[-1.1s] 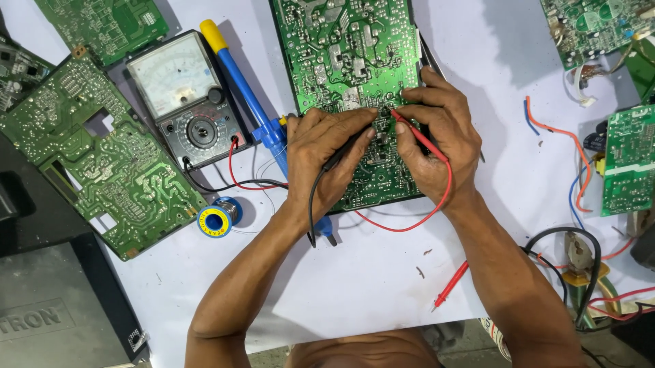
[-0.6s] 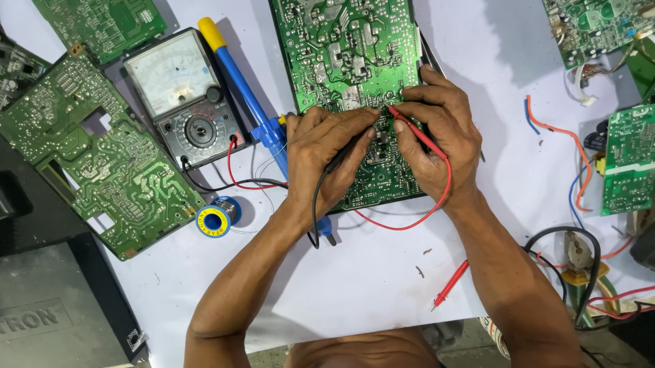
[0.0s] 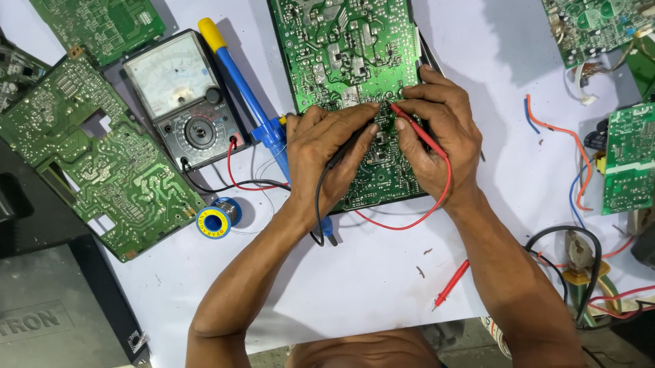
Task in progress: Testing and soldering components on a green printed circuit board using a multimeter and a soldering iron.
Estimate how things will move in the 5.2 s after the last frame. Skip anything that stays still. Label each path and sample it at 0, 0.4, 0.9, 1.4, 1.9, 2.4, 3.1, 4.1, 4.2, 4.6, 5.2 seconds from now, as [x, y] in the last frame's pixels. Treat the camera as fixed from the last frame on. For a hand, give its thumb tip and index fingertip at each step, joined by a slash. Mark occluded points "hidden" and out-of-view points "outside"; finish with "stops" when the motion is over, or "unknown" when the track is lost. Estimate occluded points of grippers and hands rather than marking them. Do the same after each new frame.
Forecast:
red multimeter probe: [417, 129] [416, 127] [417, 126] [427, 132] [429, 131] [429, 129] [437, 137] [452, 133] [453, 134] [452, 137] [451, 142]
black multimeter probe: [349, 143] [345, 143] [338, 143] [348, 147] [353, 148] [353, 149] [353, 152] [355, 154] [356, 154] [352, 157] [350, 157]
left hand: [377, 126]/[377, 108] [371, 124]/[374, 108] [366, 123]/[367, 109] [376, 133]/[379, 116] [381, 130]/[383, 112] [383, 133]/[387, 114] [383, 136]/[387, 122] [386, 142]/[391, 126] [385, 142]/[392, 126] [384, 144]/[391, 133] [384, 148]/[390, 136]
right hand: [399, 117]/[401, 102] [398, 116]/[400, 102] [398, 114]/[401, 99] [407, 116]/[408, 111] [408, 115]/[410, 111] [408, 114]/[410, 105] [414, 120]/[411, 119] [431, 123]/[425, 118] [431, 122]/[425, 117] [431, 130]/[424, 125] [427, 137]/[421, 136]

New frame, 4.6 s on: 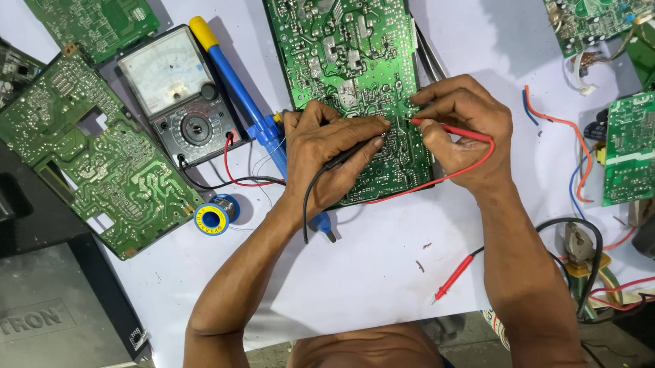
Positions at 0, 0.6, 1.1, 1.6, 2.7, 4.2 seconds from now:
long green circuit board with black edge: [350, 83] [351, 83] [345, 76] [343, 75] stops

